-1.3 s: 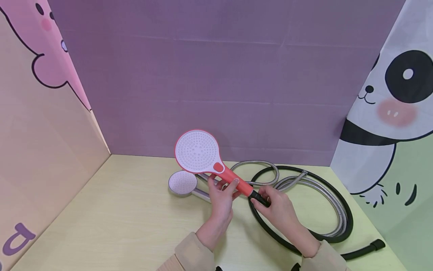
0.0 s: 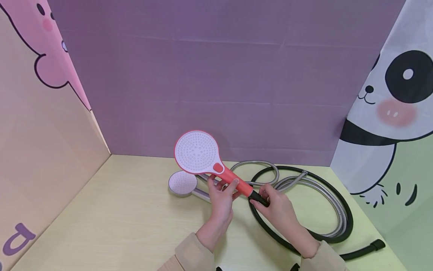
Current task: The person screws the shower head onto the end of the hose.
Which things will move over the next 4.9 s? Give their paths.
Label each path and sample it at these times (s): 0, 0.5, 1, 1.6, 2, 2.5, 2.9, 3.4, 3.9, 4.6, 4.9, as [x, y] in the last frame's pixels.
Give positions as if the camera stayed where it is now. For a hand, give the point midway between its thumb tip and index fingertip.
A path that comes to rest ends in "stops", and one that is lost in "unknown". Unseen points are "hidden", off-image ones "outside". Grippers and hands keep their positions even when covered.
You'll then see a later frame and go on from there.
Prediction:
red shower head: [213, 163] [213, 164] [213, 163] [213, 163] [213, 163] [211, 166] [211, 166] [211, 166] [212, 166] [213, 167] [211, 174]
left hand: [222, 173] [222, 173] [222, 173] [222, 174] [222, 174] [221, 175] [221, 176] [222, 175] [222, 179] [222, 191] [218, 194]
right hand: [249, 197] [249, 197] [249, 197] [247, 198] [247, 198] [245, 196] [240, 191] [242, 191] [243, 190] [244, 190] [244, 195]

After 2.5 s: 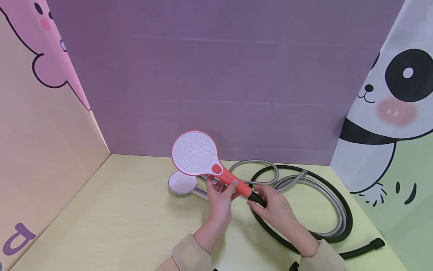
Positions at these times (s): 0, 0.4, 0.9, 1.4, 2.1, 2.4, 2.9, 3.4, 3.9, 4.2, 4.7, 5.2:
red shower head: [211, 165] [211, 165] [211, 165] [213, 165] [213, 165] [212, 173] [205, 196] [198, 217] [197, 224] stops
black shower hose: [342, 199] [342, 199] [344, 198] [344, 198] [347, 196] [348, 195] stops
left hand: [221, 174] [221, 175] [222, 174] [222, 178] [223, 191] [219, 193] [205, 188] [189, 176] [173, 165] [166, 161] [164, 161] [163, 165]
right hand: [245, 195] [240, 190] [243, 190] [244, 189] [245, 189] [244, 195] [241, 211] [238, 222] [236, 227] [235, 229] [235, 233] [230, 220]

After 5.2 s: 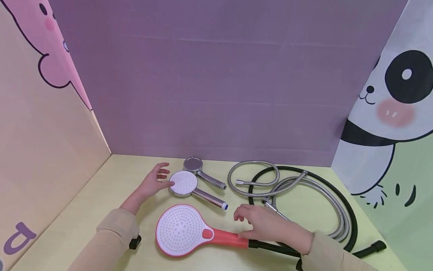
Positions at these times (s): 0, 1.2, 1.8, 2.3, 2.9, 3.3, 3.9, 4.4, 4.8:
chrome shower head with white face: [194, 190] [194, 190] [194, 188] [197, 186] [203, 185] [207, 184] [210, 176] [207, 169] [200, 161]
left hand: [167, 172] [170, 176] [168, 177] [179, 177] [195, 178] [200, 179] [208, 185] [213, 184] [209, 176]
right hand: [232, 226] [211, 201] [214, 192] [216, 185] [219, 178] [221, 175] [226, 170] [228, 169] [224, 175]

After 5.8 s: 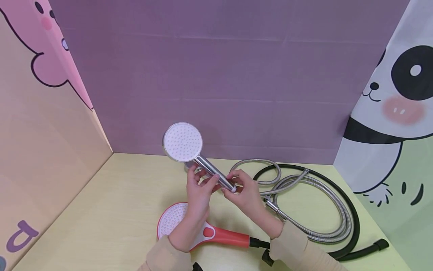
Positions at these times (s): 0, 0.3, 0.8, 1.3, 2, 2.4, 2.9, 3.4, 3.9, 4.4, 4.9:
chrome shower head with white face: [196, 156] [195, 158] [195, 160] [194, 162] [191, 165] [187, 166] [186, 166] [186, 166] [186, 164] [190, 158] [196, 152]
left hand: [205, 168] [203, 169] [204, 171] [203, 174] [198, 179] [194, 181] [193, 181] [193, 181] [193, 179] [198, 173] [205, 167]
right hand: [218, 183] [216, 186] [217, 192] [236, 190] [260, 197] [267, 203] [268, 208] [268, 204] [260, 200] [254, 196] [247, 191]

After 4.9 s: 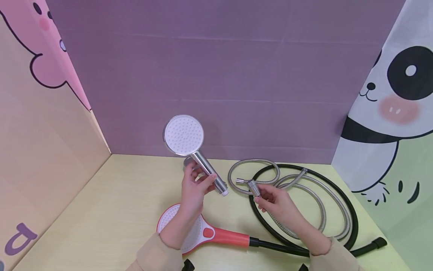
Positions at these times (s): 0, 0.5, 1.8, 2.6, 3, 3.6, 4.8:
left hand: [204, 167] [208, 163] [213, 165] stops
right hand: [246, 192] [241, 197] [239, 197] [239, 196] [239, 195] [237, 191] [239, 196]

